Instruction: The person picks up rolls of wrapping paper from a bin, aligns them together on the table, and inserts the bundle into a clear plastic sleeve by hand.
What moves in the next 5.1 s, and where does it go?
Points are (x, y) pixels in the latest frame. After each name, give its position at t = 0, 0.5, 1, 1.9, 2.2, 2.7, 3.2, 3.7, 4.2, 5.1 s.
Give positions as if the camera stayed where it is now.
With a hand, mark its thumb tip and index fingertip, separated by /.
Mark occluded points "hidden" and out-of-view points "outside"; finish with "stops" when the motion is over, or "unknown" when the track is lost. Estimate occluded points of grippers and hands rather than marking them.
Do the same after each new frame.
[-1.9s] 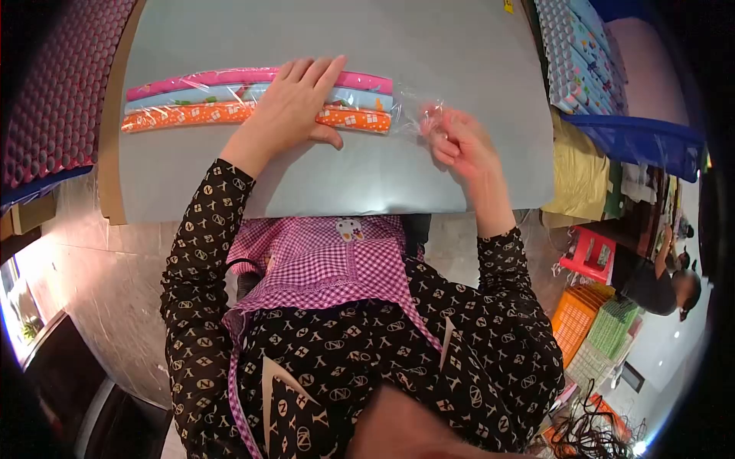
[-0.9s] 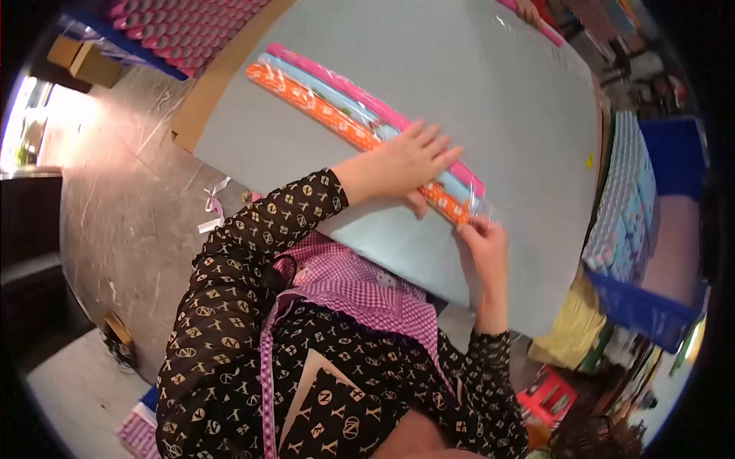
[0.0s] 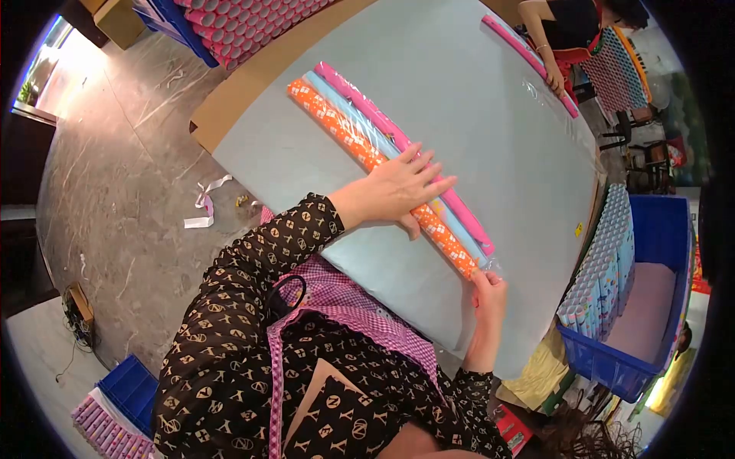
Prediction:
bundle of three wrapping paper rolls (pink, blue, orange): (394, 157) (393, 158) (392, 154) (395, 152) (411, 168) (397, 157) (390, 149) (390, 148) (391, 148) (399, 163)
right hand: (475, 269)/(473, 279) (471, 274)/(471, 277) (474, 269)/(478, 277) (469, 260)/(470, 272) (475, 264)/(470, 271) (483, 255)/(479, 264) (484, 251)/(484, 259) (479, 254)/(479, 261) (481, 250)/(484, 259) (467, 262)/(466, 270)

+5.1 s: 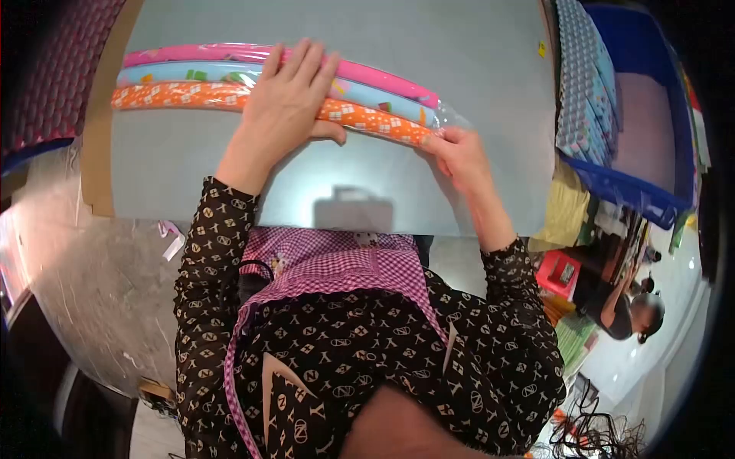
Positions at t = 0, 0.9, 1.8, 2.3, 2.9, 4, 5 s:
bundle of three wrapping paper rolls (pink, blue, orange): (271, 80) (289, 84) (245, 82) (238, 84) (242, 83) (274, 87) (281, 86)
clear plastic sleeve: (291, 81) (304, 87) (275, 96) (271, 95) (276, 90) (293, 91) (302, 90)
right hand: (425, 139)/(429, 148) (426, 134)/(430, 146) (436, 101)/(446, 114) (435, 96)/(443, 107) (437, 97)/(443, 104) (428, 120)/(429, 129) (424, 115)/(430, 130)

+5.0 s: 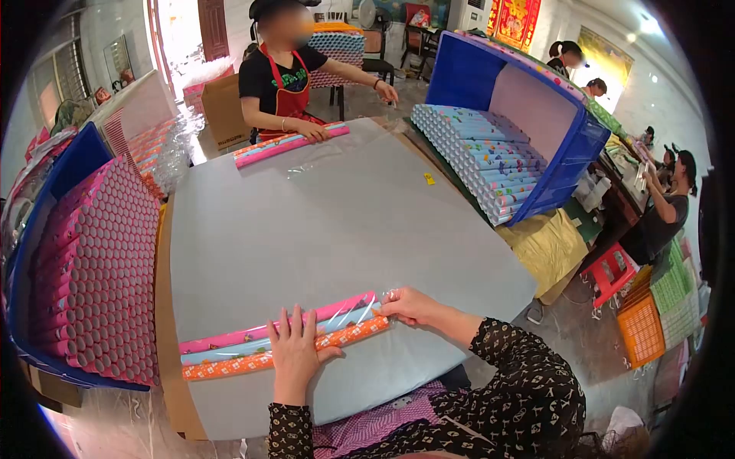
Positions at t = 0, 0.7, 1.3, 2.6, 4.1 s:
bundle of three wrapping paper rolls (pink, blue, orange): (287, 340) (298, 339) (299, 338) (302, 341) (303, 344)
clear plastic sleeve: (301, 336) (310, 336) (310, 335) (314, 337) (315, 339)

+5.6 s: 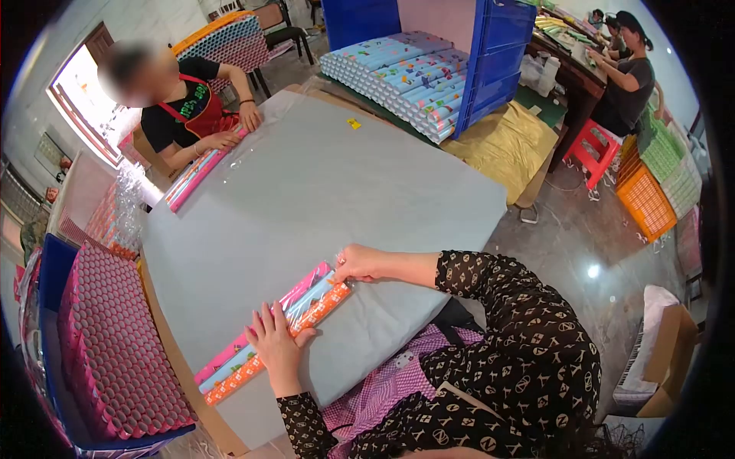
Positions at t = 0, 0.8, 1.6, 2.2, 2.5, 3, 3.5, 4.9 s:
bundle of three wrapping paper rolls (pink, blue, orange): (276, 335) (257, 343) (253, 346) (256, 345) (264, 339) (268, 336) stops
clear plastic sleeve: (286, 327) (275, 327) (273, 326) (273, 330) (281, 328) (286, 330) (280, 328) (302, 314)
right hand: (333, 281)/(345, 280) (328, 279)/(338, 271) (335, 273)/(341, 270) (337, 282)/(349, 280) (346, 289)/(352, 286) (344, 291)/(351, 284) (341, 295)/(349, 290) (384, 253)/(382, 252)

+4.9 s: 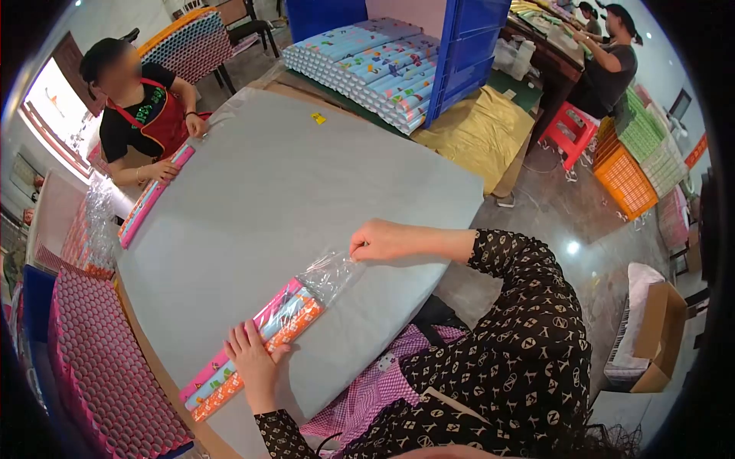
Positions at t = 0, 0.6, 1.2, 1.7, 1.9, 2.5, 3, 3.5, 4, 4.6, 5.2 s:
right hand: (356, 258)/(354, 256) (353, 254)/(348, 249) (347, 263)/(343, 256) (339, 265)/(337, 261) (327, 263)/(327, 260) unknown

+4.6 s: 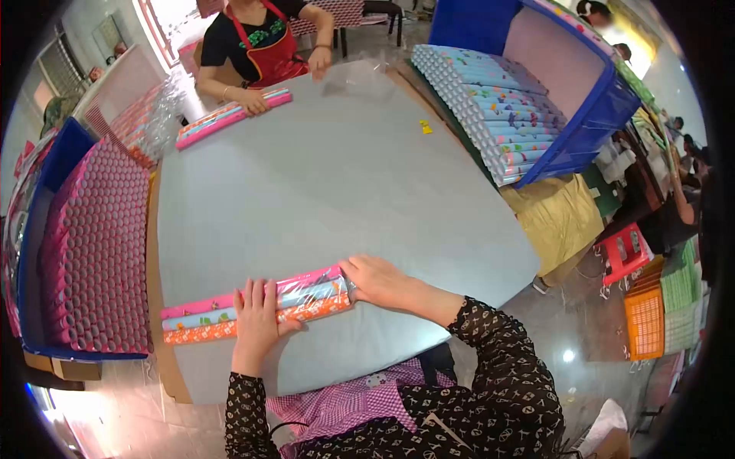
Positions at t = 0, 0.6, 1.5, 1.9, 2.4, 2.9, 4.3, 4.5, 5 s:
bundle of three wrapping paper rolls (pink, blue, orange): (255, 308) (256, 307) (271, 297) (278, 296) (294, 298) (279, 294) (255, 298) stops
clear plastic sleeve: (292, 299) (291, 299) (289, 294) (294, 295) (311, 294) (293, 289) (273, 292) stops
left hand: (306, 326)/(269, 282) (305, 326)/(267, 281) (179, 292)/(175, 289) (177, 271)/(188, 277) (183, 292)/(186, 291) (287, 295)/(271, 262) (343, 283)/(341, 254) (347, 282)/(342, 253) (346, 276)/(343, 256)
right hand: (352, 295)/(345, 269) (350, 288)/(352, 276) (388, 290)/(385, 283) (396, 290)/(392, 284) (390, 273)/(386, 268) (369, 260)/(364, 260) (349, 267)/(340, 262) (347, 262)/(339, 255) (351, 257)/(345, 254)

